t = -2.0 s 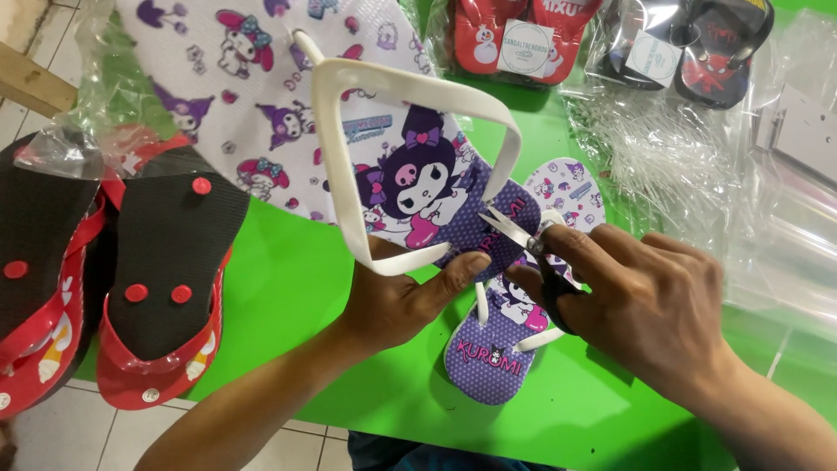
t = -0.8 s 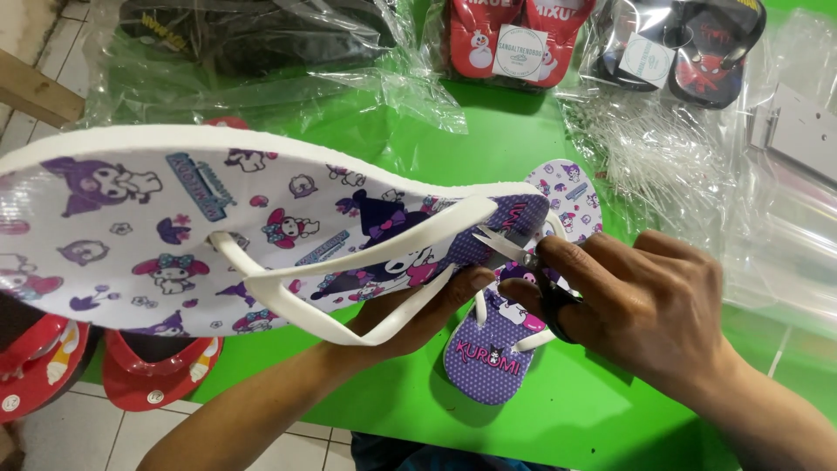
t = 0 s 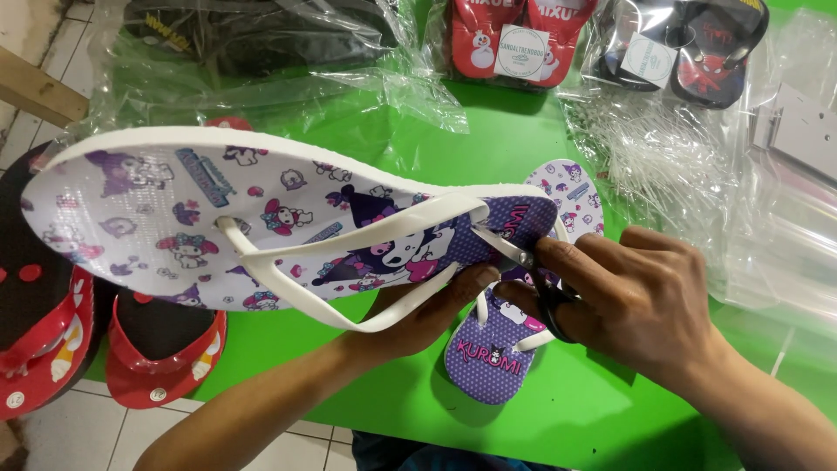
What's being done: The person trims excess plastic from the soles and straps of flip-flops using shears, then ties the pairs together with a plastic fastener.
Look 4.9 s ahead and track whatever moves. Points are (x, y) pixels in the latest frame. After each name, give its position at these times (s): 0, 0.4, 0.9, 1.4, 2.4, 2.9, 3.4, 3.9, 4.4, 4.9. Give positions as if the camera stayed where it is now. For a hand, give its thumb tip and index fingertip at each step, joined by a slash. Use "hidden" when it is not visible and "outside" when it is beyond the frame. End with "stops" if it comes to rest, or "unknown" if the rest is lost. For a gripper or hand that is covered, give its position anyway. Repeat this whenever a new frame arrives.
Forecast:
purple and white Kuromi flip-flop: (294, 222) (291, 246) (303, 256) (307, 156) (387, 126) (407, 139) (410, 139) (277, 207) (267, 196) (275, 190)
black-handled scissors: (536, 268) (531, 265) (526, 265) (553, 258) (580, 232) (564, 253) (556, 287) (540, 279) (523, 285) (522, 282)
left hand: (491, 294)/(495, 254) (495, 287)/(497, 248) (491, 276)/(498, 262) (475, 258)/(478, 270) (447, 249)/(454, 209) (448, 263)/(455, 242) (452, 256)/(452, 219) (423, 248)/(450, 226) (404, 240)/(444, 224) (425, 235)/(447, 226)
right hand: (500, 290)/(535, 259) (517, 279)/(536, 256) (516, 267)/(530, 255) (510, 302)/(540, 268) (530, 263)/(553, 205) (522, 298)/(509, 242) (502, 320)/(507, 257) (497, 314)/(522, 253) (493, 303)/(516, 260) (484, 297)/(524, 258)

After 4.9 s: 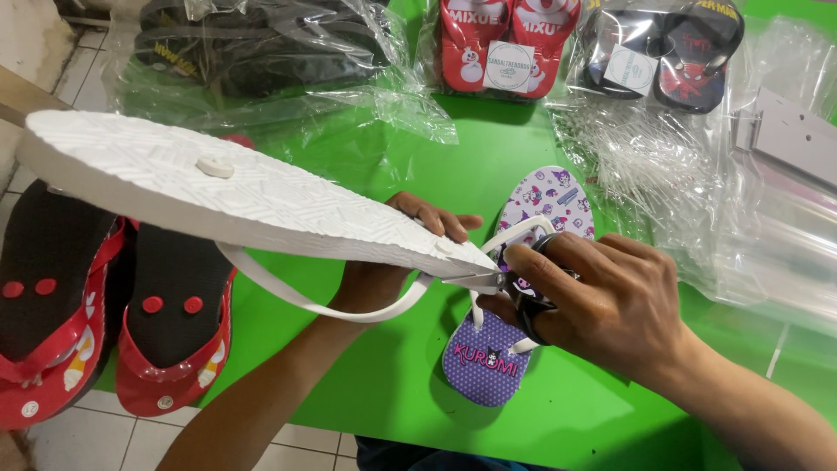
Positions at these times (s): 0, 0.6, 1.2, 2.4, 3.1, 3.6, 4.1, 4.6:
purple and white Kuromi flip-flop: (275, 203) (273, 201) (319, 181) (496, 133) (468, 168) (466, 208) (464, 187) (464, 187)
purple and white Kuromi flip-flop: (518, 285) (518, 285) (518, 285) (518, 285) (518, 285) (598, 244) (569, 245) (543, 250)
black-handled scissors: (510, 284) (508, 283) (524, 271) (637, 163) (603, 228) (649, 207) (667, 180) (662, 164)
left hand: (417, 242)/(439, 233) (417, 242)/(438, 232) (443, 250)/(441, 230) (455, 255)/(460, 234) (433, 234)/(435, 224) (423, 251)/(419, 226) (548, 283)/(504, 145) (526, 242)/(519, 206)
right hand: (475, 299)/(511, 261) (476, 302)/(505, 271) (487, 308)/(501, 248) (569, 188)/(578, 147) (557, 239)/(569, 200) (595, 224)/(597, 184) (610, 219)/(602, 192) (596, 197)/(602, 191)

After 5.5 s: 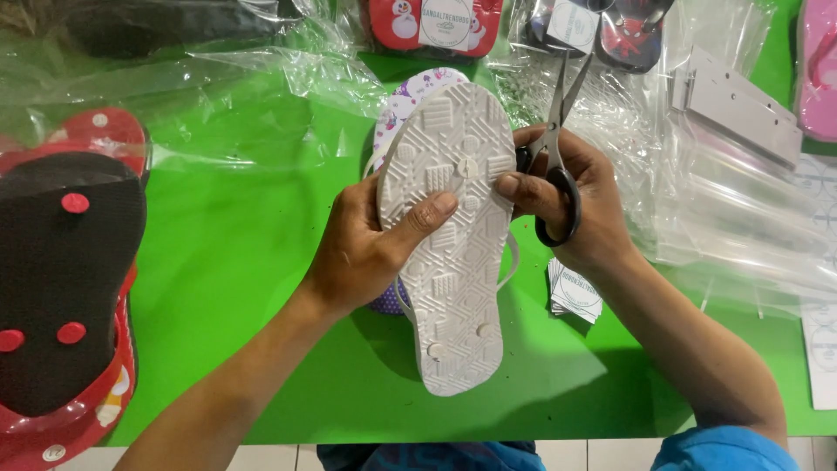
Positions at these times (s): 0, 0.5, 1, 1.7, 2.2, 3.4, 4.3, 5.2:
purple and white Kuromi flip-flop: (451, 235) (392, 181) (371, 123) (326, 127) (357, 129) (345, 114) (382, 122) (389, 200)
black-handled scissors: (552, 150) (535, 161) (585, 138) (507, 224) (513, 229) (611, 217) (582, 184) (519, 235)
left hand: (448, 206)/(456, 200) (367, 148)/(389, 151) (377, 182)/(333, 151) (435, 212)/(432, 182) (448, 213)/(452, 203) (421, 205)/(398, 144) (445, 235)/(427, 235) (356, 173)/(348, 151)
right hand: (501, 182)/(508, 154) (488, 205)/(489, 153) (533, 194)/(526, 149) (483, 210)/(495, 186) (481, 218)/(498, 184) (544, 227)/(552, 193) (520, 221)/(529, 168) (490, 273)/(481, 229)

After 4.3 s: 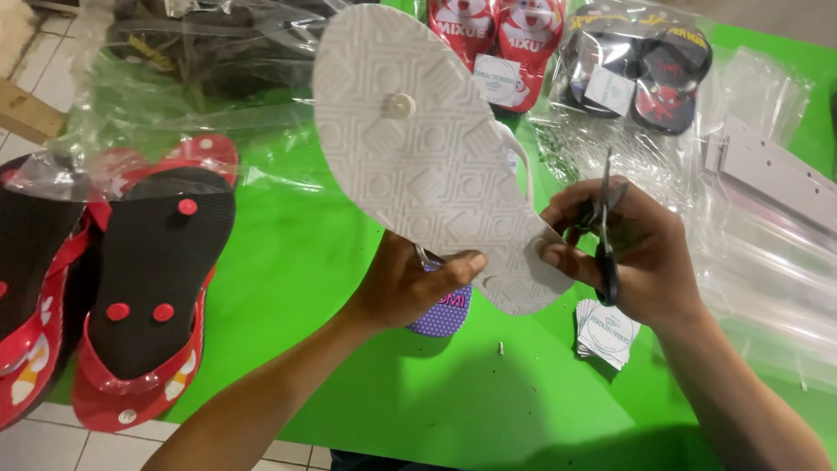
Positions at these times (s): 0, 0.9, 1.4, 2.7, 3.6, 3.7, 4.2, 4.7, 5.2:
purple and white Kuromi flip-flop: (438, 164) (441, 226) (448, 225) (453, 289) (454, 289) (453, 289) (452, 288) (450, 288) (447, 280)
black-handled scissors: (605, 229) (547, 271) (549, 266) (548, 239) (548, 238) (547, 238) (544, 244) (534, 243) (551, 237)
left hand: (481, 262)/(464, 261) (412, 202)/(405, 185) (420, 225)/(407, 196) (463, 260)/(442, 226) (465, 255)/(448, 225) (465, 255)/(449, 223) (463, 251)/(445, 221) (461, 248)/(443, 217) (458, 231)/(443, 204)
right hand: (548, 257)/(558, 211) (518, 304)/(512, 262) (521, 298)/(516, 258) (536, 246)/(548, 225) (533, 234)/(563, 223) (524, 239)/(560, 225) (535, 241)/(557, 229) (521, 235)/(551, 234) (515, 260)/(548, 225)

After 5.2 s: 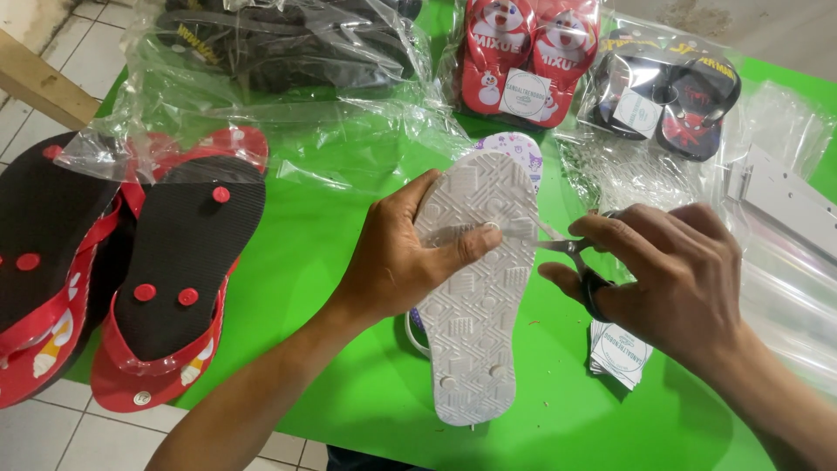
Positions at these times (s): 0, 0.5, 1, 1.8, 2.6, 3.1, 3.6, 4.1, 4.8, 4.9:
purple and white Kuromi flip-flop: (476, 285) (476, 278) (470, 237) (490, 178) (460, 206) (388, 175) (391, 180) (433, 195) (521, 286) (527, 302)
black-handled scissors: (578, 251) (587, 257) (564, 273) (604, 228) (616, 247) (632, 285) (615, 276) (595, 263) (676, 218) (664, 220)
left hand: (492, 237)/(476, 211) (417, 179)/(440, 183) (401, 168)/(407, 186) (452, 189)/(446, 157) (512, 264)/(494, 189) (424, 239)/(435, 218) (401, 229)/(405, 214) (447, 243)/(447, 212) (525, 314)/(533, 287) (533, 320)/(533, 308)
right hand: (539, 272)/(575, 239) (539, 279)/(564, 221) (527, 303)/(522, 272) (564, 251)/(559, 212) (544, 270)/(560, 224) (561, 305)/(590, 245) (545, 316)/(589, 236) (539, 295)/(554, 249) (611, 257)/(620, 217) (600, 257)/(615, 217)

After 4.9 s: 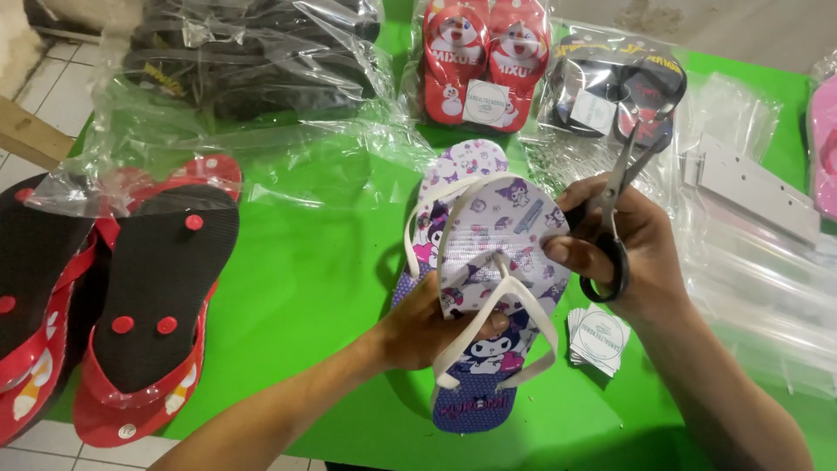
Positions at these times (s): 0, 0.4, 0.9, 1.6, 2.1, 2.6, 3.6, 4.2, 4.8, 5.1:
purple and white Kuromi flip-flop: (429, 229) (429, 229) (455, 241) (440, 253) stops
purple and white Kuromi flip-flop: (494, 301) (548, 251) (526, 272) (516, 257) stops
black-handled scissors: (609, 212) (649, 170) (582, 196) (578, 158) (523, 226) (534, 227) (595, 313) (638, 342) stops
left hand: (503, 317)/(504, 307) (459, 239)/(461, 222) (464, 270)/(438, 229) (447, 251)/(433, 200) (455, 260)/(440, 177) (462, 297)/(446, 175) (436, 321)/(439, 183) (450, 262)/(432, 183) (443, 254)/(418, 185) (445, 253)/(422, 186)
right hand: (556, 252)/(566, 213) (608, 178)/(617, 166) (550, 204)/(570, 183) (541, 178)/(554, 155) (501, 246)/(508, 200) (508, 248)/(522, 198) (600, 354)/(598, 301) (652, 379)/(660, 362) (614, 249)/(622, 246) (606, 247)/(612, 240)

